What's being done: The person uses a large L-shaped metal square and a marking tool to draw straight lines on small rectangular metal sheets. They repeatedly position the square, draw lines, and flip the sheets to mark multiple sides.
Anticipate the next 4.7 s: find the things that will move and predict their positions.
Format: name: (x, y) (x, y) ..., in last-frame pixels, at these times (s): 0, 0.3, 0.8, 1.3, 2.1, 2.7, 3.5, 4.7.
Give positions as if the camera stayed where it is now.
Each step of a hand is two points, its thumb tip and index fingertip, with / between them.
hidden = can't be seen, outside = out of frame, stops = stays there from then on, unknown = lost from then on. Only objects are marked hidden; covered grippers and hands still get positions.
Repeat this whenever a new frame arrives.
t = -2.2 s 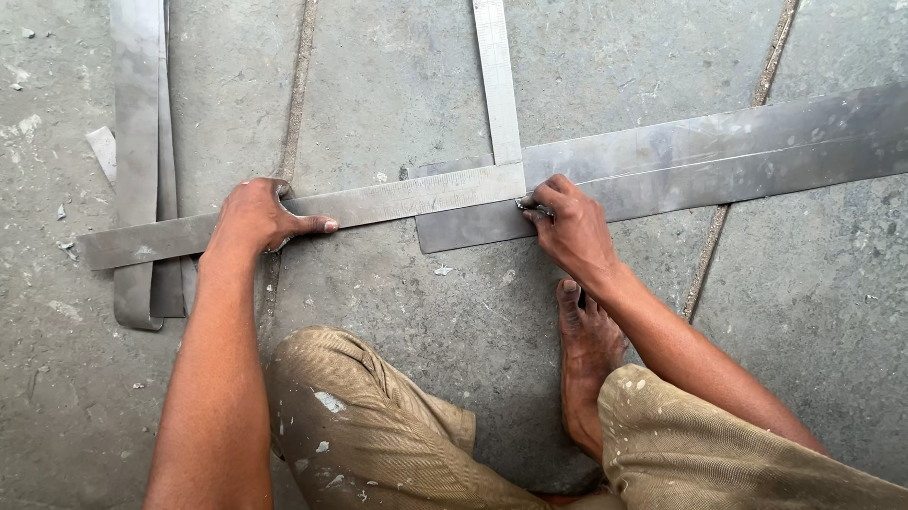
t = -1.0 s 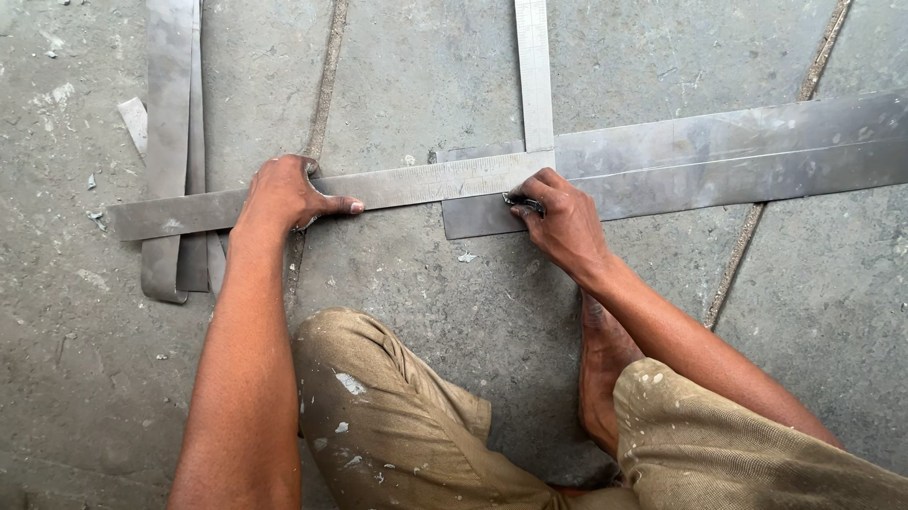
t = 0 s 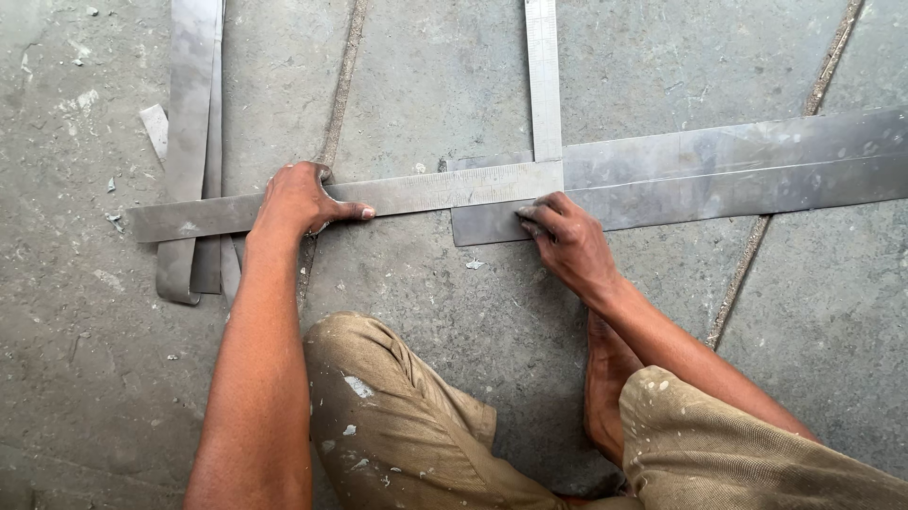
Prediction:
large L-shaped metal square: (433, 191) (434, 191) (439, 190) (436, 190) (367, 172) (411, 169) (261, 186) (404, 199)
small dark marking tool: (528, 214) (525, 209) (522, 215) (509, 270) (554, 259) (682, 165) (834, 102) (656, 140)
long rectangular metal sheet: (752, 167) (752, 167) (752, 167) (752, 167) (752, 167) (752, 167) (793, 136) (838, 38)
long folded metal strip: (193, 127) (193, 127) (193, 127) (193, 127) (193, 127) (193, 127) (193, 127) (155, 8)
left hand: (373, 225)/(322, 177) (373, 223)/(323, 177) (376, 221)/(326, 174) (377, 218)/(329, 171) (350, 208)/(288, 182) (362, 196)/(300, 163) (271, 306)/(249, 314) (197, 163)/(140, 162)
right hand: (525, 225)/(523, 215) (525, 216)/(527, 208) (518, 221)/(515, 210) (515, 270)/(508, 269) (554, 262)/(552, 253) (663, 183)/(675, 158) (803, 104)/(816, 103) (636, 157)/(646, 147)

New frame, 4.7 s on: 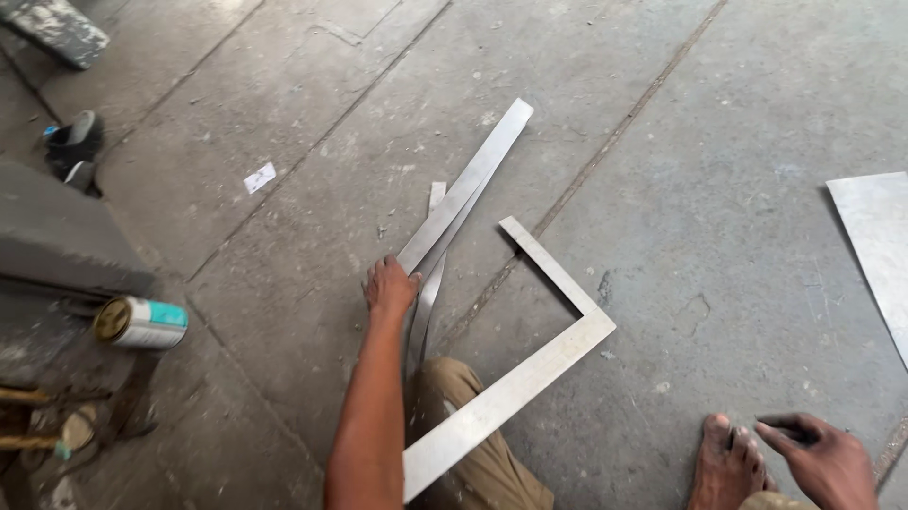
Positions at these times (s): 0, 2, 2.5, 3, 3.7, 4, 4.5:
large L-shaped metal square: (528, 380) (528, 380) (528, 380) (528, 380) (509, 309) (499, 303) (495, 337)
small dark marking tool: (787, 425) (781, 296) (756, 327) (857, 314) hidden hidden hidden
long rectangular metal sheet: (882, 262) (882, 262) (882, 262) (882, 262) (882, 262) outside outside
rust-stained notched metal sheet: hidden (209, 342) (709, 237) (804, 267) (698, 269) stops
long folded metal strip: (457, 198) (390, 194) stops
left hand: (420, 275)/(393, 261) (206, 325)/(152, 313) (656, 184)/(639, 166) (611, 263)/(584, 248) (671, 456)/(681, 414) (566, 377)/(555, 343) (504, 353)/(481, 332)
right hand: (762, 431)/(777, 429) (770, 291)/(774, 295) (782, 302)/(742, 303) (812, 288)/(820, 289) outside outside (879, 380)/outside

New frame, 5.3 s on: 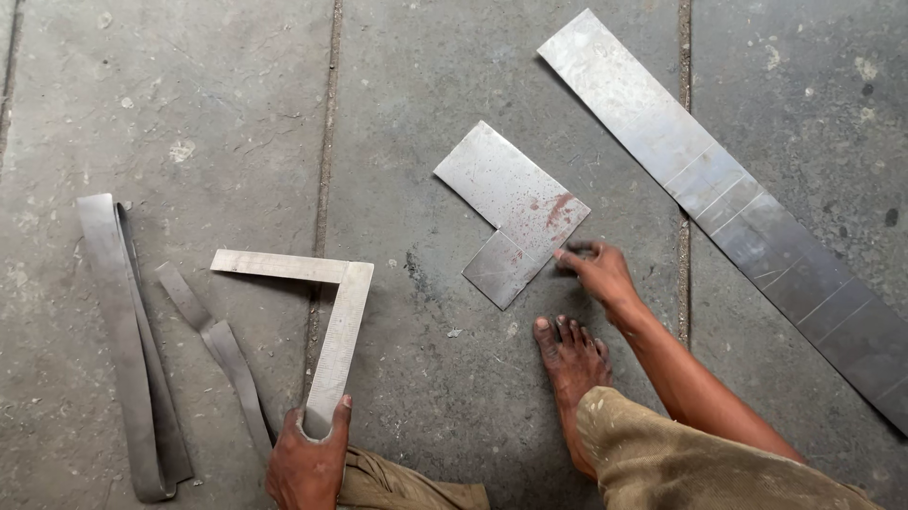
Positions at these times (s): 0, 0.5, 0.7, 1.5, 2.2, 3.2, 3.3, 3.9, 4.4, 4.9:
large L-shaped metal square: (339, 344) (349, 350) (344, 351) (344, 352) (347, 351) (353, 352) (353, 353) (352, 353) (354, 359) (353, 364)
small dark marking tool: (579, 251) (571, 237) (567, 231) (556, 213) (590, 238) (583, 253) (583, 253) (567, 213) (552, 179) (522, 161)
rust-stained notched metal sheet: (521, 205) (512, 194) (498, 186) (497, 233) (499, 236) (502, 233) (504, 235) (520, 214) (514, 249) (518, 256)
left hand: (349, 403)/(304, 414) (356, 402)/(314, 417) (351, 403)/(315, 418) (356, 405)/(312, 421) (360, 405)/(306, 420) (363, 408)/(312, 425) (364, 408)/(310, 424) (362, 410)/(317, 428) (363, 412)/(320, 428) (367, 416)/(321, 434)
right hand: (556, 252)/(570, 243) (545, 221)/(549, 224) (540, 207)/(542, 210) (535, 224)/(549, 209) (572, 247)/(583, 241) (563, 262)/(569, 249) (566, 262)/(569, 245) (562, 237)/(557, 249) (536, 201)/(539, 187) (516, 199)/(517, 166)

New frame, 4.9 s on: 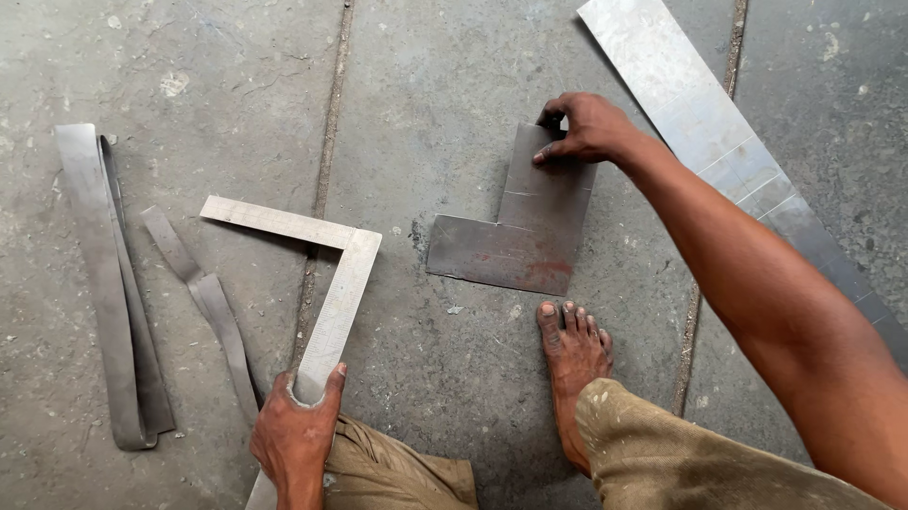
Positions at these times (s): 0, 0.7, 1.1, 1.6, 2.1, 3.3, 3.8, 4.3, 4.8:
large L-shaped metal square: (338, 312) (339, 304) (337, 308) (327, 316) (390, 267) (467, 226) stops
small dark marking tool: (550, 120) (591, 246) hidden hidden hidden (596, 218) (644, 208) (551, 248) (544, 247)
rust-stained notched metal sheet: (528, 227) (522, 220) (522, 220) (470, 191) (507, 241) (502, 275) stops
left hand: (345, 370)/(296, 380) (342, 364)/(298, 370) (344, 368)/(298, 373) (336, 370)/(295, 378) (372, 353)/(323, 333) (446, 252)/(424, 223) (446, 255)/(424, 223) stops
right hand: (536, 163)/(543, 125) (566, 256)/(583, 236) (482, 271)/(484, 204) (471, 162)/(485, 145) (579, 235)/(582, 242) (601, 215)/(596, 205) (642, 207)/(645, 201) (547, 255)/(547, 243) (539, 255)/(537, 245)

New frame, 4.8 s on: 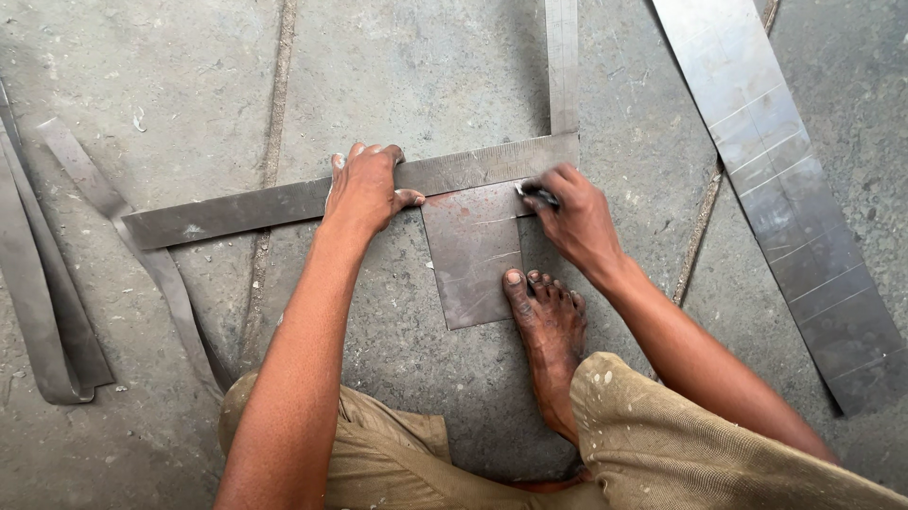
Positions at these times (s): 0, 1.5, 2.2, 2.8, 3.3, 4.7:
large L-shaped metal square: (447, 173) (444, 172) (443, 177) (444, 172) (432, 180) (373, 235)
small dark marking tool: (535, 193) (486, 192) (481, 196) (608, 160) (606, 157) (573, 182)
left hand: (423, 204)/(398, 167) (419, 206)/(398, 169) (421, 209)/(399, 171) (424, 200)/(399, 164) (411, 212)/(387, 173) (363, 230)/(320, 224)
right hand: (528, 201)/(527, 190) (483, 203)/(483, 188) (499, 202)/(487, 198) (598, 164)/(597, 162) (611, 157)/(606, 156) (572, 177)/(573, 172)

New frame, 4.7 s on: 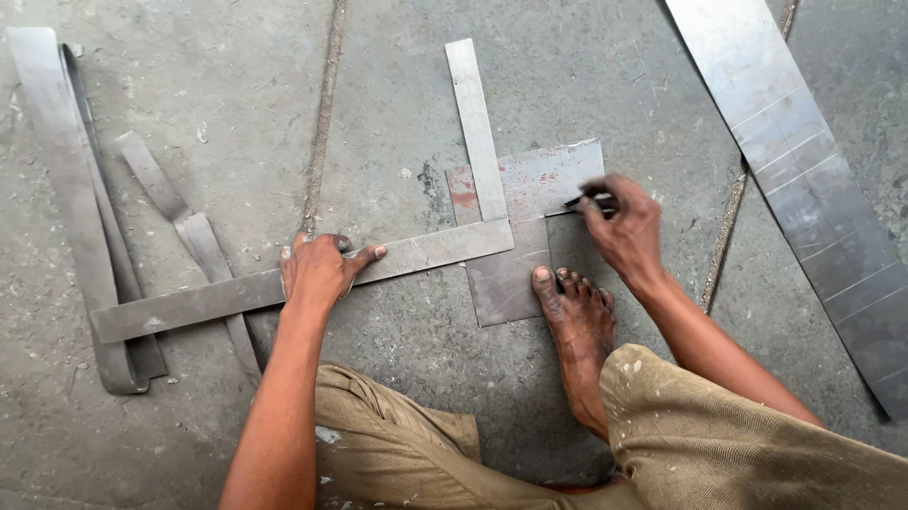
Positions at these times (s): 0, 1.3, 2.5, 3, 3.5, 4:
large L-shaped metal square: (393, 258) (406, 261) (421, 254) (416, 252) (354, 254) (384, 246)
small dark marking tool: (586, 200) (533, 249) (548, 207) (571, 169) (517, 144) (541, 134)
rust-stained notched metal sheet: (521, 213) (521, 213) (521, 213) (521, 213) (497, 218) (477, 161)
left hand: (384, 253)/(343, 249) (392, 254)/(350, 249) (412, 246)/(358, 247) (400, 244)/(352, 246) (321, 266)/(284, 284) (347, 259)/(319, 276)
right hand: (585, 195)/(586, 189) (548, 265)/(533, 240) (558, 218)/(548, 195) (574, 186)/(567, 163) (503, 174)/(519, 146) (530, 136)/(541, 123)

